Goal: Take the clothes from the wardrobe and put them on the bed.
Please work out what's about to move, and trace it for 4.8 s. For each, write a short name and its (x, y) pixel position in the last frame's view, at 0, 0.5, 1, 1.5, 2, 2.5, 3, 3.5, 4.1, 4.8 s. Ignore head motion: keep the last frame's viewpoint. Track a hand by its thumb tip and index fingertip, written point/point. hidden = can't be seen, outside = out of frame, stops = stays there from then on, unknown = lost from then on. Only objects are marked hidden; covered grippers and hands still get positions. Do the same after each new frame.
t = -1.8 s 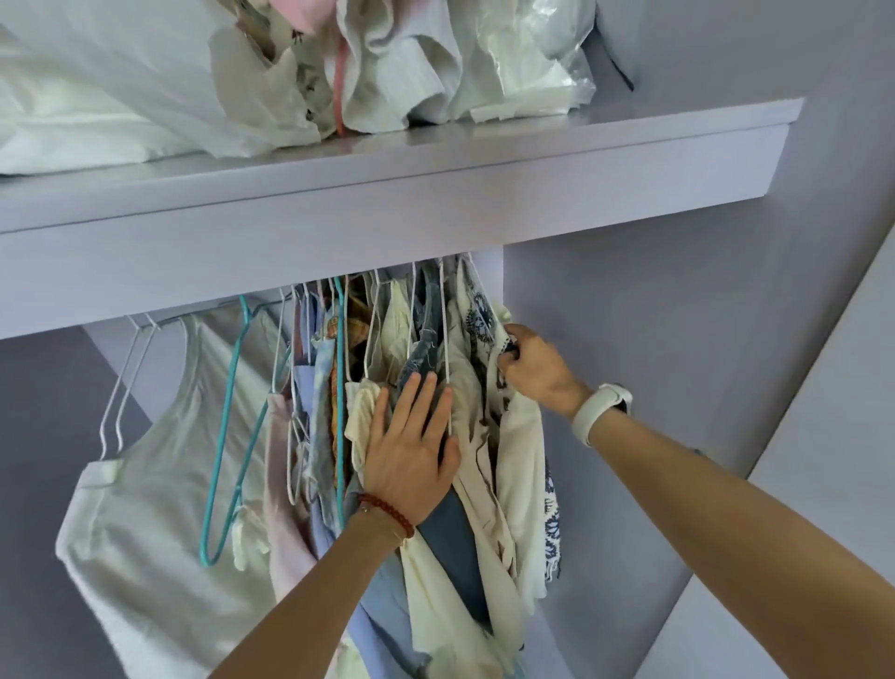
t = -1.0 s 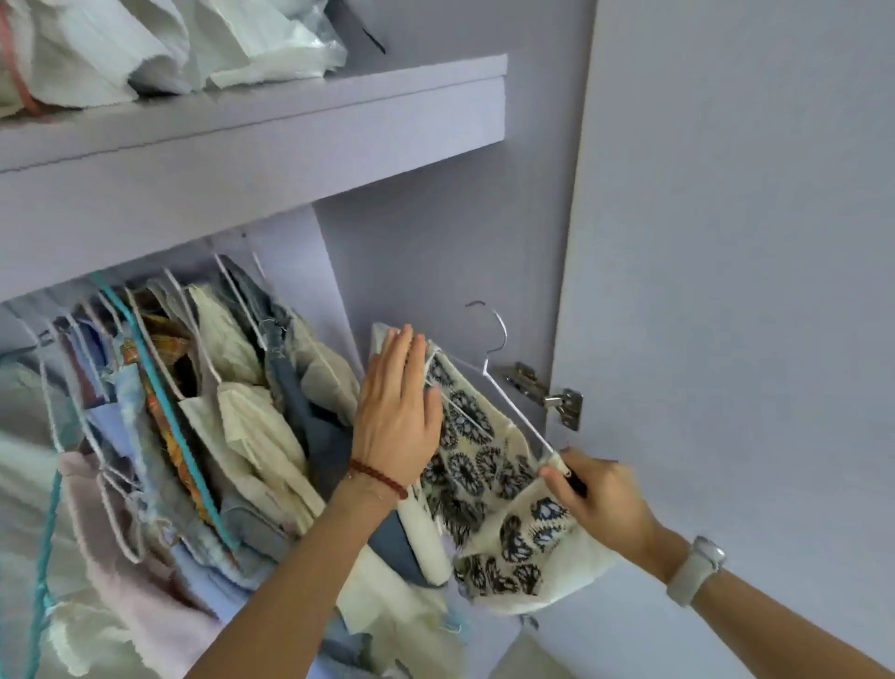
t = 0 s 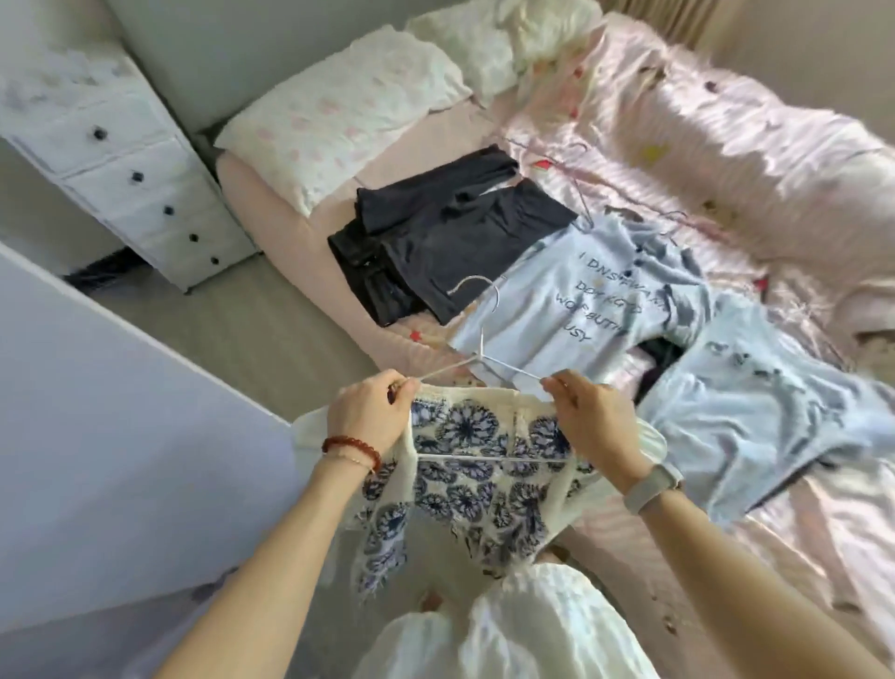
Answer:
blue and white crochet cardigan on hanger: (468, 476) (788, 379) (779, 406) (823, 384) stops
beige trousers on hanger: outside outside outside outside outside outside outside outside (199, 551) (376, 380)
left hand: (412, 373)/(406, 388) (750, 301)/(739, 292) (731, 398)/(725, 377) (640, 286)/(640, 261) (212, 543)/(177, 507) unknown
right hand: (548, 377)/(551, 390) (880, 333)/(869, 351) (812, 368)/(824, 362) (729, 278)/(722, 264) (323, 448)/(292, 426) outside unknown

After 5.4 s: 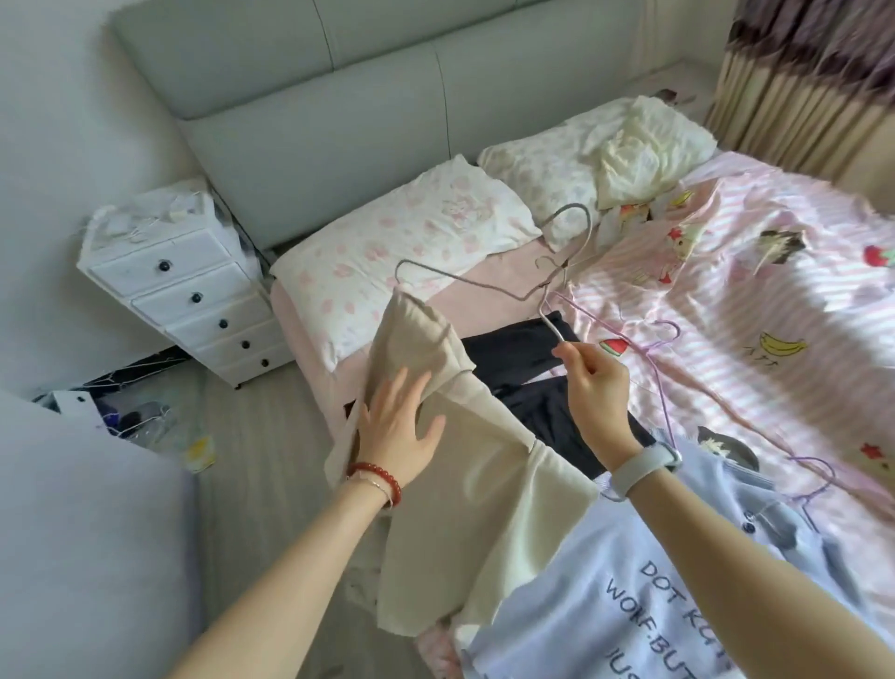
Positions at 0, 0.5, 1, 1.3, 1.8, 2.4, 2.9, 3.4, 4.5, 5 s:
beige trousers on hanger: (454, 483) (501, 431) (488, 433) stops
left hand: (441, 410)/(428, 364) (532, 451)/(526, 415) (512, 447)/(507, 424) (426, 453)/(422, 419) outside unknown
right hand: (561, 347)/(550, 357) (676, 325)/(666, 330) (599, 399)/(608, 376) (510, 420)/(511, 396) outside unknown

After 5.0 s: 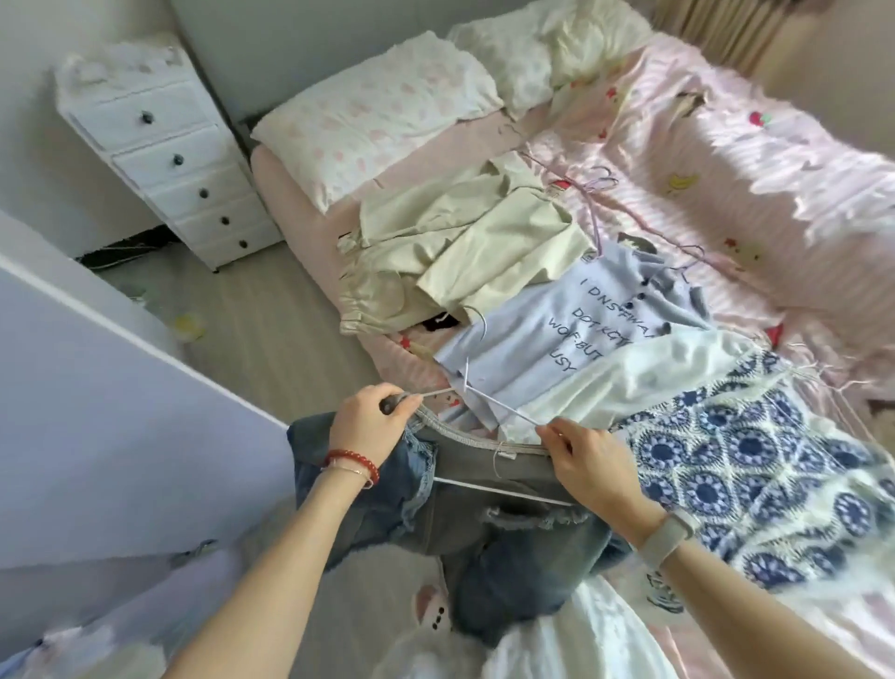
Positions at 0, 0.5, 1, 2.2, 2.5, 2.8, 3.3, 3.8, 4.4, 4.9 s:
frayed denim jacket on hanger: (461, 511) (686, 471) (674, 491) hidden hidden hidden hidden hidden hidden hidden
pale yellow dress with black bows on hanger: outside outside outside outside outside outside outside outside (295, 417) (381, 310)
left hand: (417, 393)/(407, 403) (777, 305)/(750, 315) (743, 404)/(744, 379) outside unknown
right hand: (538, 422)/(546, 437) outside (845, 437)/(863, 422) outside outside unknown

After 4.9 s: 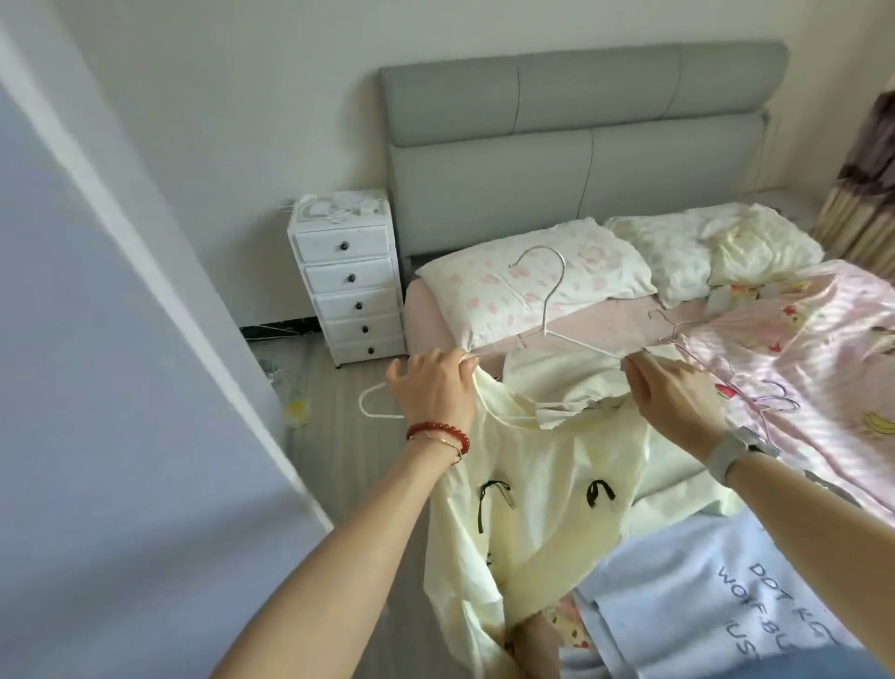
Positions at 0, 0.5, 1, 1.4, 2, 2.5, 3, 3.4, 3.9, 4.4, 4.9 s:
pale yellow dress with black bows on hanger: (531, 504) (488, 334) (534, 331) (503, 323) stops
left hand: (468, 351)/(465, 358) (512, 213)/(502, 177) (564, 322)/(559, 302) (547, 333)/(542, 314) (491, 437)/(481, 417) outside unknown
right hand: (631, 357)/(637, 375) (614, 202)/(600, 212) (679, 278)/(680, 274) (650, 307)/(661, 291) (532, 412)/(522, 400) outside outside unknown

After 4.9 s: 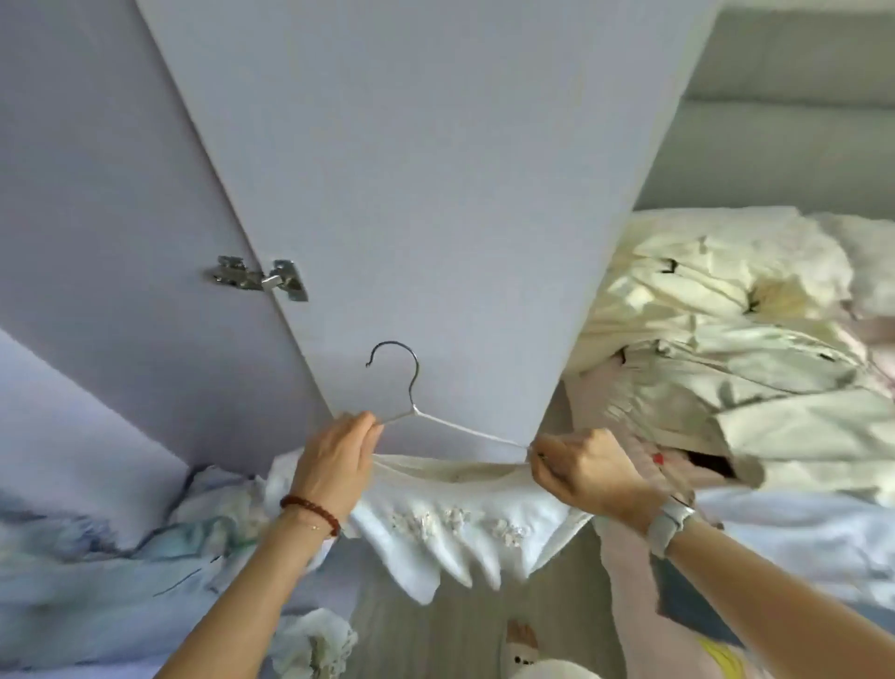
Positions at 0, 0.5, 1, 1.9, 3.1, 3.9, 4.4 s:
white long-sleeved shirt on hanger: (447, 518) (607, 539) (792, 534) outside (803, 546) (815, 576) (815, 576)
left hand: (377, 424)/(368, 445) (706, 434)/(705, 438) outside outside outside outside (865, 524)/(862, 502)
right hand: (532, 438)/(553, 464) (832, 551)/(841, 572) outside outside outside outside outside

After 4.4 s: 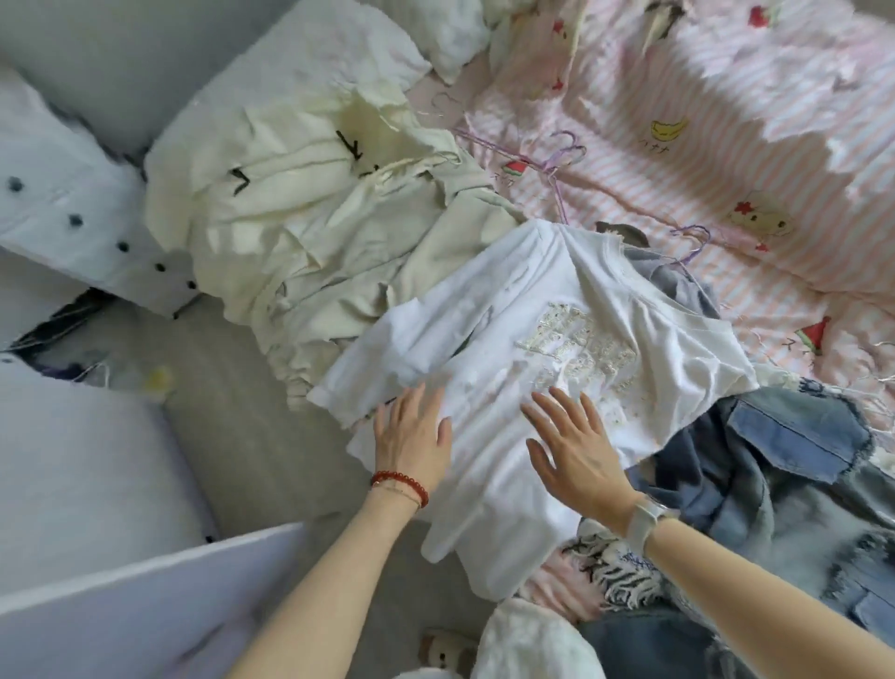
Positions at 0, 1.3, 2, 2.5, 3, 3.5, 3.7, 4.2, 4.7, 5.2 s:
light blue jeans on teal hanger: hidden hidden hidden hidden outside outside outside (218, 373) (336, 203) (394, 251)

